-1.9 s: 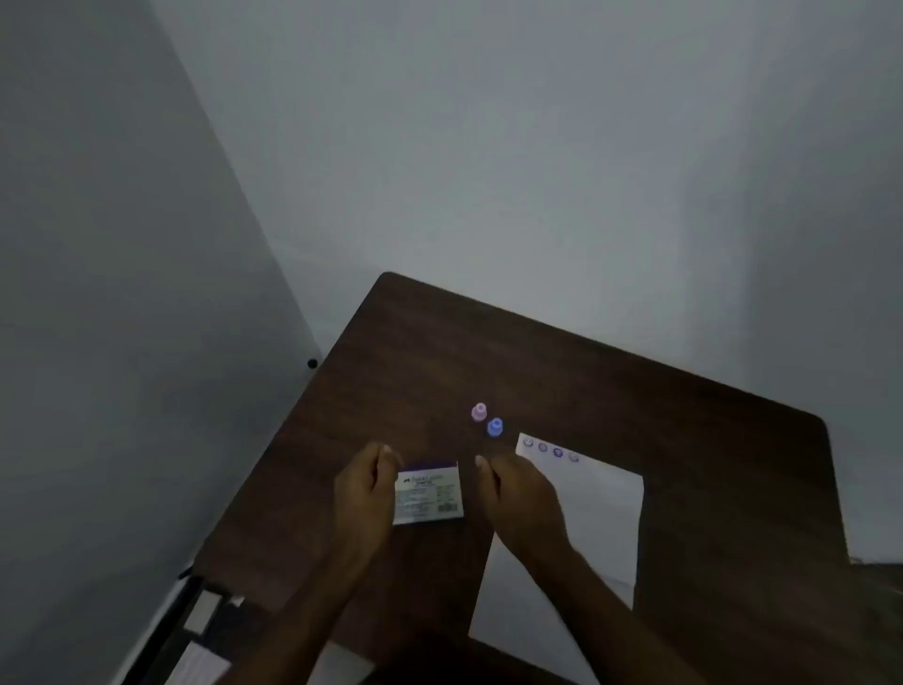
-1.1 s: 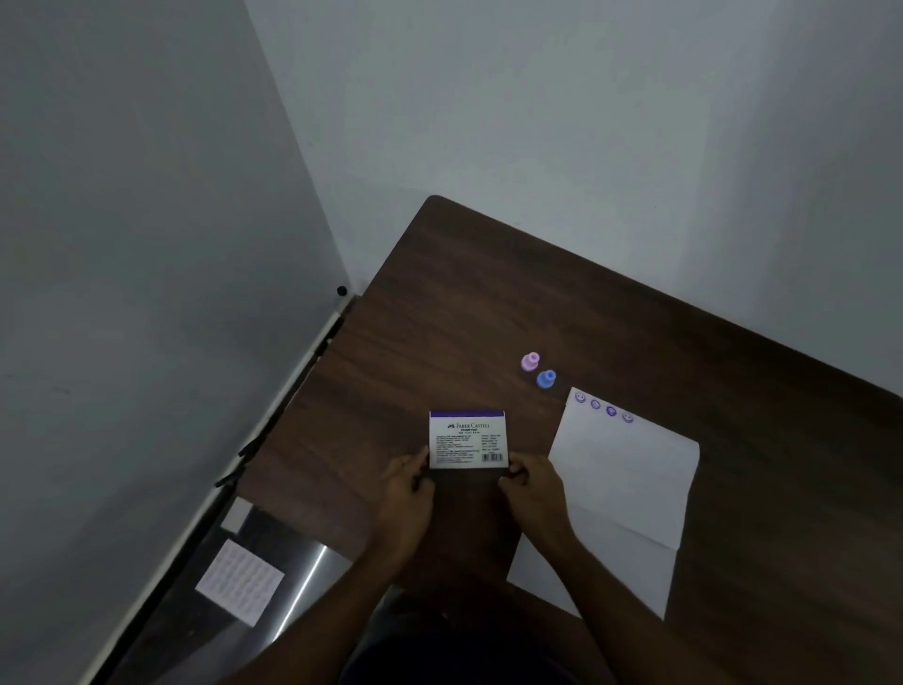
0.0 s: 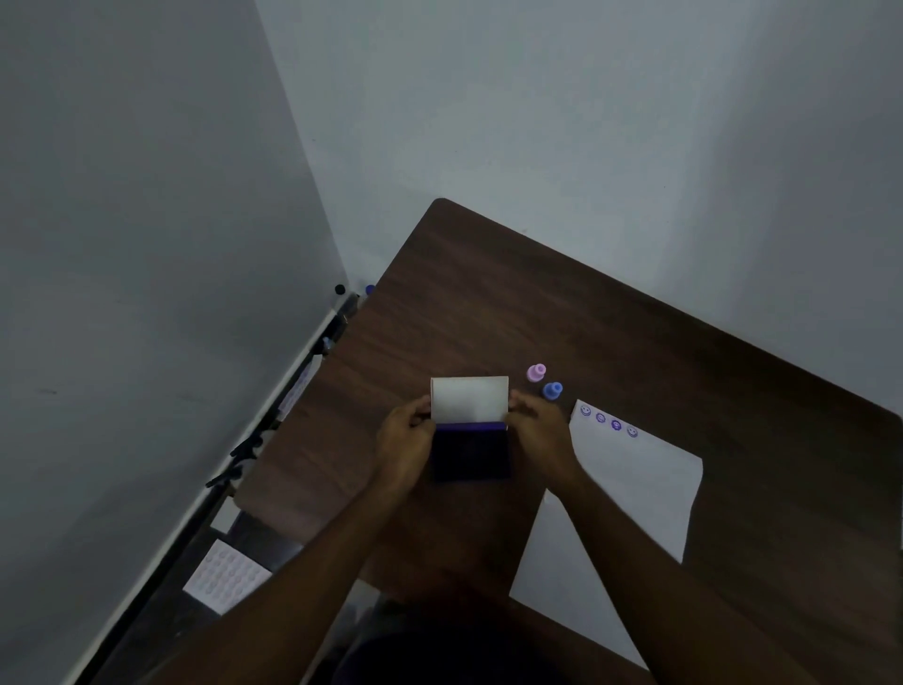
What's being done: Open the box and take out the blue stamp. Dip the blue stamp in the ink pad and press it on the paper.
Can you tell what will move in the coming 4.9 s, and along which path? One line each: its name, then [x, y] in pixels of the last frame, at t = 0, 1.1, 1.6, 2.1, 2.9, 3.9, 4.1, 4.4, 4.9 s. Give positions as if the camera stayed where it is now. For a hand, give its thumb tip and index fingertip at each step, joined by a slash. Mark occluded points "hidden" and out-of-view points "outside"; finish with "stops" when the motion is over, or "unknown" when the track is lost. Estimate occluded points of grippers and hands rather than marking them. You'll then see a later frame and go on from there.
blue stamp: [553, 390] [553, 390] [551, 392] [555, 390] [574, 423] [579, 420] [568, 420] [550, 422] [531, 427]
blue stamp cap with smiley: [552, 394] hidden [550, 395] [549, 391] [564, 419] [545, 404] [505, 412] [422, 428] [392, 445]
left hand: [429, 422]/[434, 399] [433, 416]/[434, 392] [508, 420]/[523, 410] [508, 428]/[524, 417] [550, 421]/[542, 409] [543, 418]/[541, 395] [501, 424]/[502, 398] [420, 440]/[422, 418] [396, 457]/[391, 437]
right hand: [504, 417]/[495, 401] [522, 408]/[518, 405] [542, 399]/[558, 390] [547, 389]/[550, 396] [579, 428]/[576, 412] [582, 423]/[578, 404] [572, 425]/[564, 407] [555, 426]/[548, 412] [536, 433]/[528, 419]

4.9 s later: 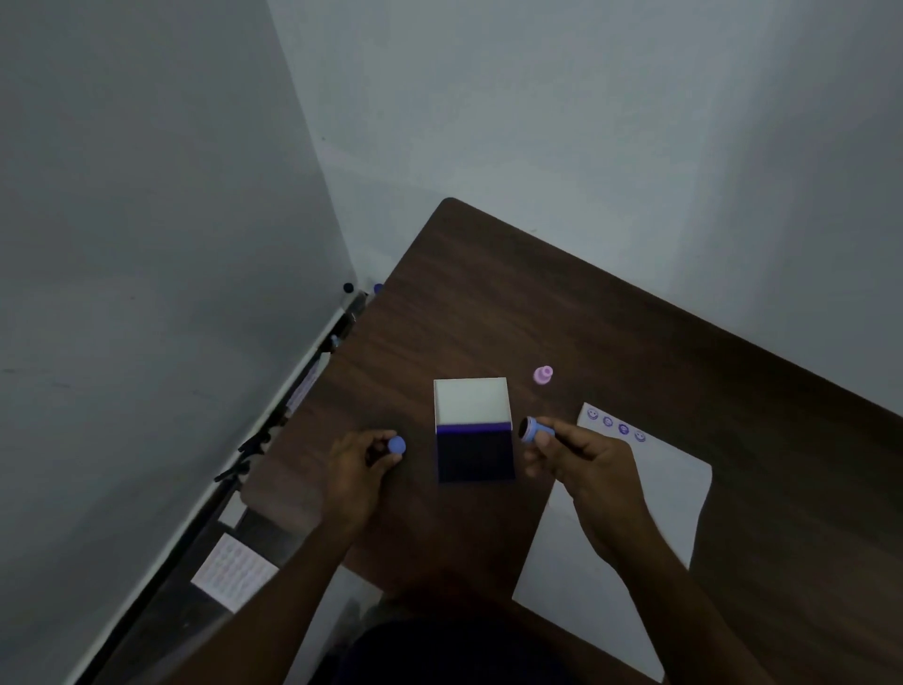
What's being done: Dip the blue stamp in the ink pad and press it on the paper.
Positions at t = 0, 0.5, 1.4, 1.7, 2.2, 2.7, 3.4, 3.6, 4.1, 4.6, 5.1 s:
blue stamp: [536, 431] [537, 431] [575, 406] [578, 402] [592, 411] [593, 418] [519, 434] [502, 435] [476, 451] [469, 451] hidden
left hand: [401, 457]/[396, 437] [406, 464]/[394, 430] [559, 438]/[540, 391] [583, 433]/[557, 383] [605, 440]/[560, 385] [602, 443]/[565, 398] [533, 453]/[513, 414] [494, 452]/[485, 408] [471, 479]/[454, 422] [464, 484]/[451, 429] [461, 475]/[456, 424]
right hand: [542, 436]/[533, 423] [549, 439]/[534, 423] [585, 421]/[560, 392] [581, 417]/[565, 383] [594, 412]/[562, 386] [590, 414]/[556, 389] [529, 431]/[498, 423] [508, 432]/[498, 442] [474, 454]/[476, 457] [462, 473]/[462, 449] [456, 476]/[460, 447]

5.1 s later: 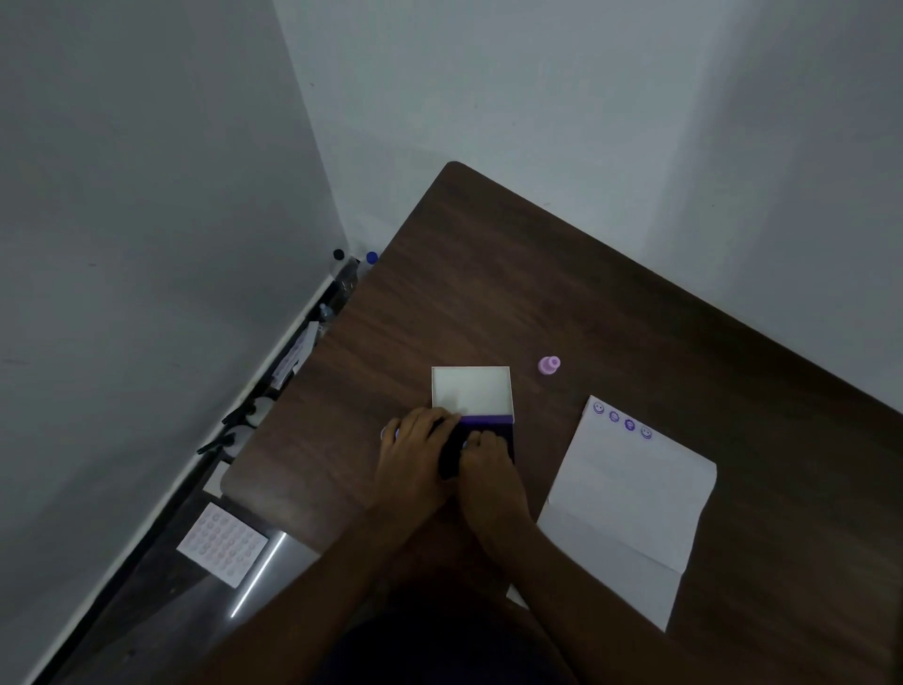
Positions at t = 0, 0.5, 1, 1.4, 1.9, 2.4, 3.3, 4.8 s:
blue stamp: hidden hidden hidden [512, 439] [580, 444] [620, 455] [706, 509] [656, 448]
left hand: [459, 471]/[456, 417] [461, 464]/[450, 418] [463, 470]/[458, 415] [521, 478]/[495, 423] [600, 487]/[561, 424] [631, 487]/[604, 428] [702, 521]/[709, 491] [633, 443]/[626, 431]
right hand: [453, 471]/[458, 440] [454, 473]/[459, 437] [456, 471]/[466, 438] [525, 440]/[500, 437] [589, 458]/[547, 424] [618, 464]/[580, 429] [709, 516]/[699, 504] [647, 450]/[660, 452]

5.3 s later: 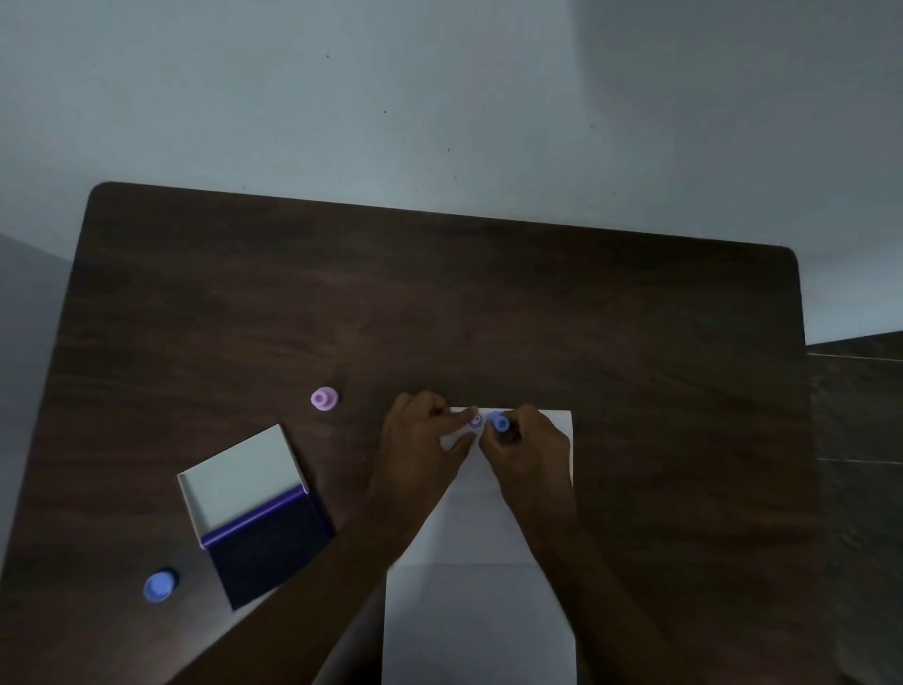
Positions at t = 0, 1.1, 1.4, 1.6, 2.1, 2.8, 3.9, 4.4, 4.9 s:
blue stamp: [499, 422] [490, 418] [489, 418] [490, 417] [526, 433] [492, 453] [181, 611] [155, 639] [146, 645]
blue stamp cap with smiley: [159, 585] [159, 585] [159, 585] [159, 585] [159, 585] [159, 585] [159, 585] [159, 584] [131, 587]
left hand: [476, 437]/[457, 429] [473, 455]/[470, 418] [474, 455]/[472, 417] [471, 464]/[471, 419] [489, 453]/[472, 405] [477, 472]/[473, 431] [69, 647]/[74, 619] [155, 624]/[119, 587] [121, 621]/[98, 596]
right hand: [484, 434]/[502, 425] [453, 451]/[483, 414] [455, 449]/[481, 410] [458, 448]/[479, 411] [523, 437]/[524, 429] [492, 456]/[482, 461] [181, 621]/[137, 612] [144, 658]/[115, 637] [135, 661]/[97, 647]

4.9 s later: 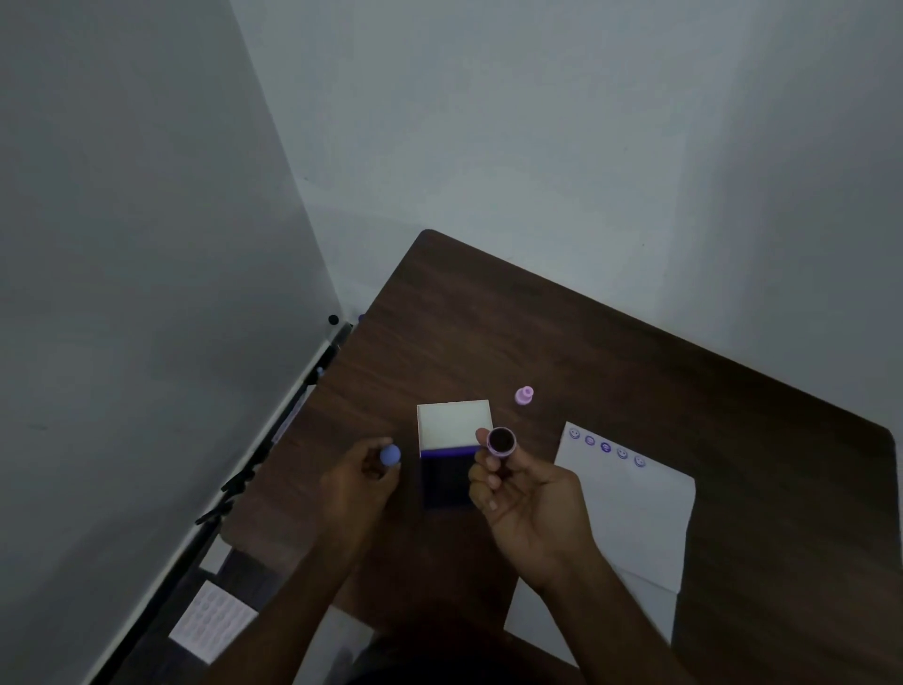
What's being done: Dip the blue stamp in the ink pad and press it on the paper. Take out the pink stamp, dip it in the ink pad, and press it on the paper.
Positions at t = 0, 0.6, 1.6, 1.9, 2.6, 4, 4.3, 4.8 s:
blue stamp: [501, 442] [494, 434] [498, 428] [496, 426] [544, 423] hidden hidden hidden
blue stamp cap with smiley: [389, 455] [453, 430] [490, 426] [486, 426] [535, 426] hidden hidden hidden
pink stamp: [525, 395] [525, 395] [525, 395] [525, 395] [525, 395] [523, 395] [525, 388] [541, 386]
left hand: [400, 464]/[391, 443] [461, 451]/[456, 413] [492, 447]/[483, 407] [497, 442]/[495, 406] [524, 436]/[519, 408] [514, 410]/[510, 389] [521, 414]/[509, 368] [535, 394]/[539, 370]
right hand: [497, 446]/[469, 436] [492, 439]/[464, 431] [505, 427]/[478, 417] [501, 422]/[474, 413] [542, 422]/[543, 416] [518, 396]/[524, 391] [511, 406]/[516, 395] [535, 386]/[536, 379]

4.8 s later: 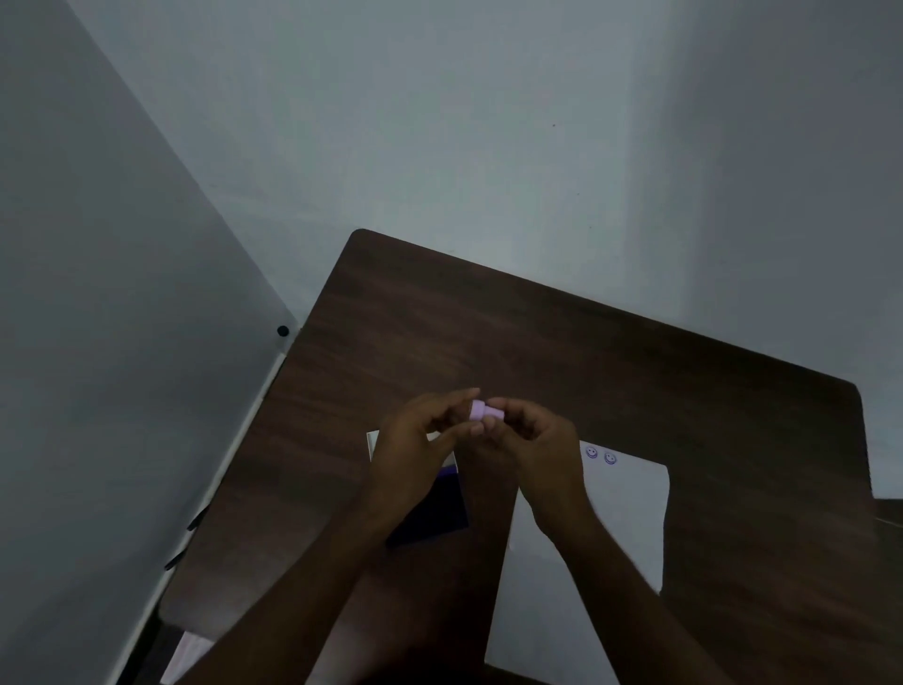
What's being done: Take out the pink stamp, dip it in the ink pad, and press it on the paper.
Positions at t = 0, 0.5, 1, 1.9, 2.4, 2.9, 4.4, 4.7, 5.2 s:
pink stamp: [488, 412] [483, 443] [477, 456] [386, 473] [373, 479] [392, 466] [436, 477] [425, 485] [422, 505]
pink stamp cap with smiley: [476, 411] [465, 440] [457, 454] [322, 517] [323, 519] hidden hidden hidden hidden
left hand: [482, 425]/[483, 396] [478, 462]/[473, 427] [464, 482]/[458, 443] [334, 525]/[322, 508] [332, 521]/[321, 509] [342, 481]/[343, 463] [431, 523]/[406, 463] [417, 507]/[409, 464] [412, 537]/[383, 474]
right hand: [481, 415]/[481, 407] [487, 451]/[475, 427] [485, 472]/[474, 447] [401, 492]/[388, 461] [388, 497]/[373, 469] [403, 482]/[383, 455] [448, 485]/[415, 460] [428, 489]/[421, 484] [414, 504]/[424, 507]

